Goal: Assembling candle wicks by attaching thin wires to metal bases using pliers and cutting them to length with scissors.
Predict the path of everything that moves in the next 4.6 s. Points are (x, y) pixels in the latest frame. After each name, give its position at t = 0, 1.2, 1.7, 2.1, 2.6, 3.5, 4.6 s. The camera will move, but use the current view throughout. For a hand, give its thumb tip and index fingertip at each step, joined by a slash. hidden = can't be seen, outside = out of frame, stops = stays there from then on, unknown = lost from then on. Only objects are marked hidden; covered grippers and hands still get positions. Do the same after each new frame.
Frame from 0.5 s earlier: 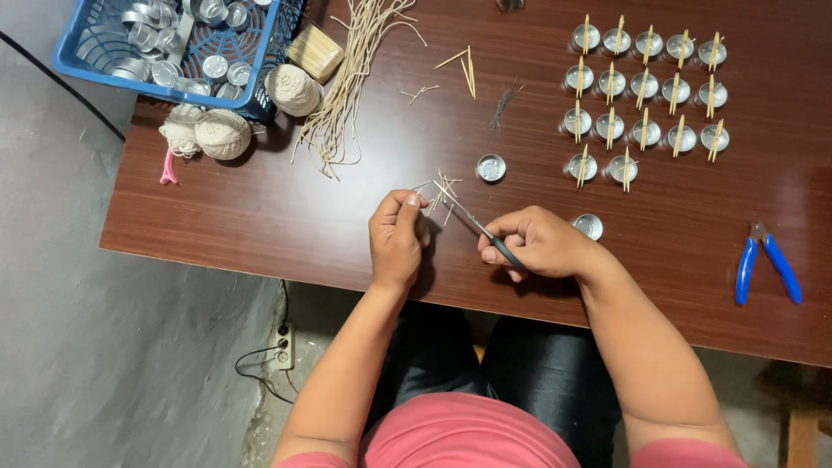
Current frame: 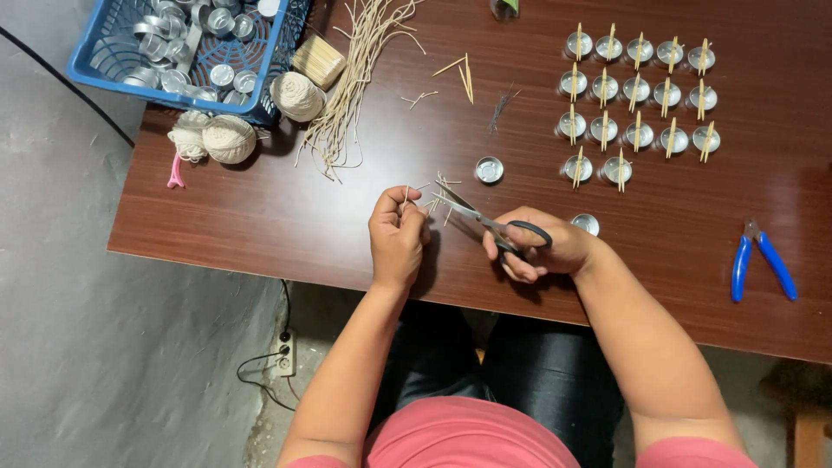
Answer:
black-handled scissors: (489, 224) (519, 191) (521, 181) (512, 208) (522, 193) (465, 232) (496, 204)
short length of cream wick string: (407, 198) hidden (449, 203) (469, 218) (456, 213) (426, 211) (408, 193)
left hand: (423, 211)/(419, 199) (418, 196)/(437, 191) (440, 208)/(450, 190) (461, 220)/(471, 203) (454, 216)/(458, 213) (433, 202)/(442, 210) (398, 192)/(418, 218)
right hand: (508, 225)/(492, 257) (551, 198)/(506, 224) (482, 215)/(494, 188) (471, 219)/(490, 200) (482, 207)/(501, 185) (464, 265)/(475, 257) (477, 232)/(479, 221)

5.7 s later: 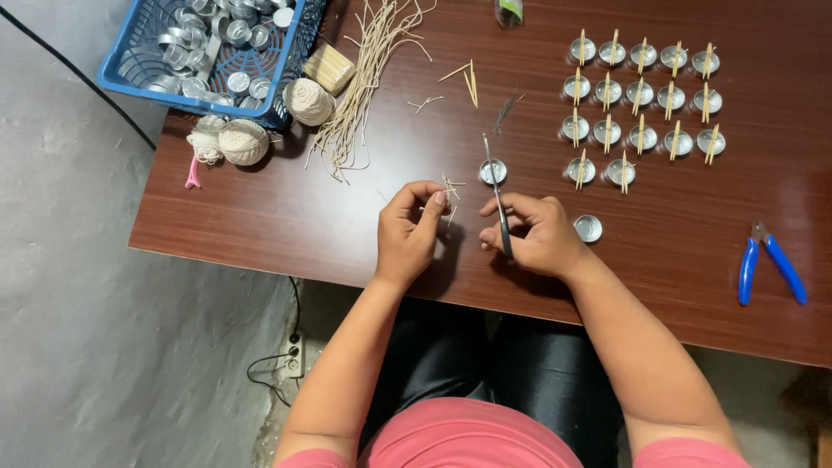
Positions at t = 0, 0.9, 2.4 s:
black-handled scissors: (499, 205) (519, 192) (537, 184)
left hand: (442, 193)/(445, 191) (389, 246)/(381, 250) (460, 183)/(450, 161)
right hand: (479, 234)/(481, 217) (490, 222)/(494, 205) (504, 212)/(511, 196)

